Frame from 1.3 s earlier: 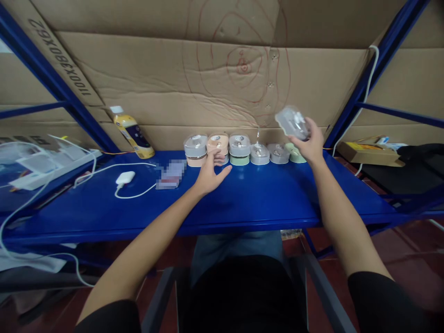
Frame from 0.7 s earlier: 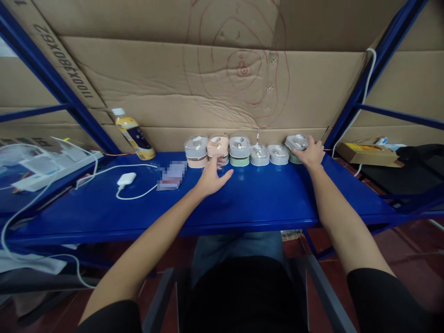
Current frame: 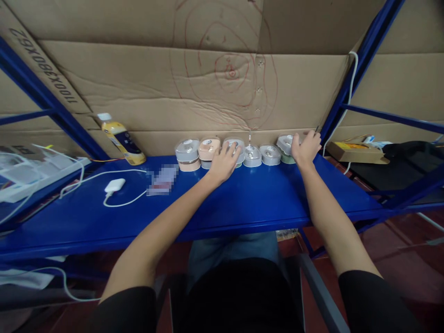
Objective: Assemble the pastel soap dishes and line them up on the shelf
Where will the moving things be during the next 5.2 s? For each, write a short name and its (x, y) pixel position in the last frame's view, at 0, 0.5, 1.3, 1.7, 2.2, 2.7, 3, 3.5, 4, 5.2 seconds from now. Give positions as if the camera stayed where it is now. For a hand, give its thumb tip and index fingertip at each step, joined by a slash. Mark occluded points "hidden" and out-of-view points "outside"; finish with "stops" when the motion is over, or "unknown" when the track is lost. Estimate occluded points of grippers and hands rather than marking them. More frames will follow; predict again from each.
gray soap dish body: (235, 153) (240, 183) (235, 184) (237, 182) (222, 170) (238, 185) (238, 185) (235, 184) (235, 181) (269, 148)
clear soap dish lid: (234, 145) (240, 176) (254, 157) (259, 148) (267, 146) (264, 149) (238, 176) (235, 179) (234, 176) (269, 142)
left hand: (236, 164)/(243, 149) (229, 191)/(241, 178) (233, 200)/(230, 165) (233, 191)/(237, 184) (220, 176)/(219, 176) (236, 199)/(235, 175) (237, 199)/(227, 164) (236, 199)/(228, 164) (233, 192)/(229, 167) (221, 171)/(216, 160)
right hand: (296, 134)/(302, 133) (247, 197)/(233, 169) (244, 166)/(243, 153) (253, 151)/(256, 145) (262, 141)/(262, 144) (256, 148)/(258, 145) (239, 191)/(235, 171) (236, 197)/(228, 173) (242, 195)/(231, 168) (261, 149)/(281, 139)

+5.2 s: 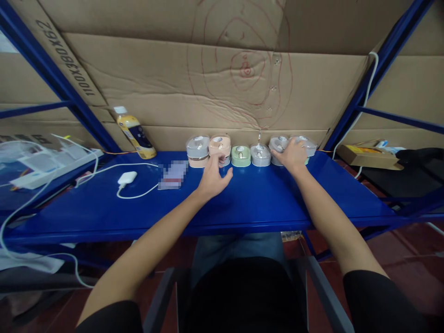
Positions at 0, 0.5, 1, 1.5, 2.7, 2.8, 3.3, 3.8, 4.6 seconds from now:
gray soap dish with clear lid: (306, 145) (306, 145) (299, 145) (296, 145) (301, 146) stops
peach soap dish body: (220, 147) (222, 147) (222, 147) (226, 145) (246, 183) (248, 182) (249, 178) (235, 165) (247, 182)
clear soap dish lid: (220, 142) (222, 140) (221, 140) (226, 139) (246, 173) (249, 164) (272, 167) (277, 174) (247, 176)
left hand: (230, 169)/(226, 157) (229, 157)/(225, 140) (222, 158)/(222, 141) (224, 155)/(229, 141) (245, 198)/(242, 161) (245, 195)/(241, 160) (244, 186)/(249, 181) (230, 168)/(231, 173) (249, 197)/(240, 159)
right hand: (270, 149)/(291, 140) (306, 141)/(317, 134) (289, 147)/(304, 138) (284, 150)/(303, 139) (241, 187)/(241, 163) (247, 177)/(248, 157) (263, 171)/(270, 169) (271, 186)/(271, 171) (243, 193)/(242, 170)

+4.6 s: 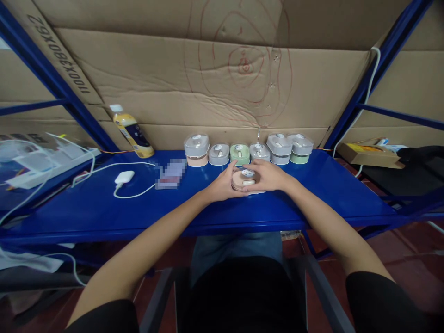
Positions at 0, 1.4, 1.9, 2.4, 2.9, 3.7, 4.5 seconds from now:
peach soap dish body: (246, 181) (225, 171) (212, 173) stops
clear soap dish lid: (246, 175) (224, 166) (212, 167) stops
gray soap dish body: (260, 154) (265, 180) (254, 186) (256, 186) (246, 167) (254, 185) (251, 185)
clear soap dish lid: (260, 149) (262, 173) (255, 175) (268, 162) (272, 160) (265, 162) (250, 179)
left hand: (248, 196)/(239, 158) (233, 177)/(233, 163) (252, 202)/(247, 160) (252, 199)/(258, 188) (241, 177)/(243, 171) (251, 200)/(253, 172) (252, 201)/(242, 162)
right hand: (242, 192)/(241, 168) (251, 183)/(255, 160) (256, 191)/(246, 166) (264, 171)/(264, 159) (264, 163)/(269, 163) (259, 177)/(255, 157) (250, 197)/(239, 172)

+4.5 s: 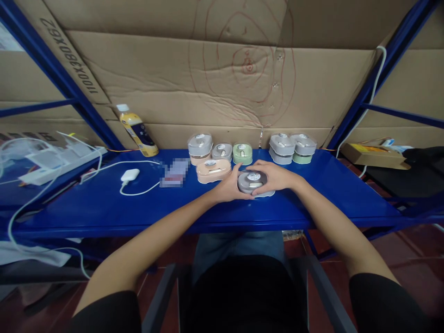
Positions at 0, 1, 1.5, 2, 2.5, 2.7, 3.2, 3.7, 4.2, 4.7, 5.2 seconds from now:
peach soap dish body: (214, 171) (221, 171) (226, 173) (239, 177) (240, 179) (239, 176) (260, 142) (259, 145) (259, 144) (259, 145) (262, 146)
clear soap dish lid: (213, 166) (218, 165) (224, 168) (239, 171) (240, 172) (240, 169) (261, 137) stops
gray soap dish body: (253, 184) (266, 169) (266, 167) (261, 157) stops
clear soap dish lid: (253, 179) (265, 164) (266, 162) (262, 148) (262, 148) (262, 148) hidden hidden hidden hidden hidden
green soap dish body: (242, 155) (242, 155) (242, 155) (242, 155) (242, 155) (242, 155) (242, 155) (242, 155) (246, 155) (243, 162) (249, 180)
clear soap dish lid: (242, 149) (242, 149) (242, 149) (242, 149) (242, 149) (242, 149) (242, 149) (242, 149) (245, 147) (243, 157) (249, 174)
left hand: (254, 200)/(245, 162) (223, 162)/(213, 155) (229, 167)/(216, 161) (239, 171)/(227, 159) (231, 161)/(228, 167) (226, 157)/(225, 163) (233, 163)/(227, 156) (234, 167)/(230, 161) (245, 166)/(246, 150) (250, 171)/(243, 159) unknown
right hand: (252, 196)/(241, 171) (261, 176)/(274, 165) (263, 181)/(276, 183) (257, 176)/(258, 168) (243, 197)/(240, 168) (241, 188)/(241, 165) (257, 150)/(269, 136) (253, 150)/(267, 137) (257, 144)/(263, 139) (259, 141)/(265, 138) (246, 193)/(240, 164)

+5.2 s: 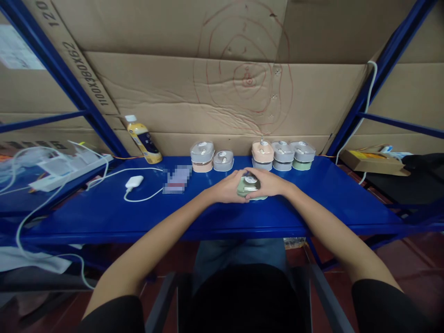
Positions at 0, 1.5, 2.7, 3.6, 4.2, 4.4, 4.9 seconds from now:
green soap dish body: (249, 187) (231, 173) (250, 190) (249, 190) (239, 179) (238, 180) (242, 176)
clear soap dish lid: (250, 180) (268, 174) (254, 179) (250, 184) (239, 173) (238, 174) (242, 170)
white soap dish base: (255, 198) (243, 188) (243, 188) (255, 201) hidden hidden hidden
right hand: (246, 199)/(241, 170) (265, 181)/(267, 170) (250, 195)/(247, 171) (248, 199)/(245, 173) (259, 168)/(261, 173) (260, 166)/(264, 175) (261, 165)/(266, 177)

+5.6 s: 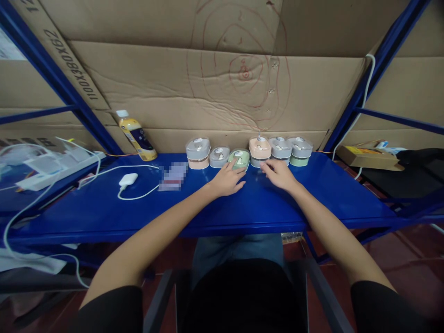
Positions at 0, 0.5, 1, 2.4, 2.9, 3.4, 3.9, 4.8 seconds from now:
gray soap dish body: (219, 159) (217, 156) (220, 173) (247, 187) (246, 180) (235, 171) (248, 187) (247, 188)
clear soap dish lid: (219, 153) (217, 151) (220, 167) (248, 181) (270, 156) (269, 163) (268, 163) (248, 182)
white soap dish base: hidden hidden hidden (256, 201) (248, 194) (248, 194) (248, 194) (252, 200)
left hand: (244, 183)/(248, 176) (234, 167)/(235, 154) (229, 184)/(217, 165) (247, 203)/(244, 167) (243, 187)/(246, 183) (234, 179)/(233, 177) (243, 201)/(247, 185) (246, 204)/(243, 169)
right hand: (258, 163)/(263, 174) (256, 164)/(262, 175) (257, 164)/(263, 175) (247, 201)/(242, 174) (262, 164)/(265, 155) (260, 171)/(265, 158) (259, 172)/(264, 158) (248, 201)/(239, 175)

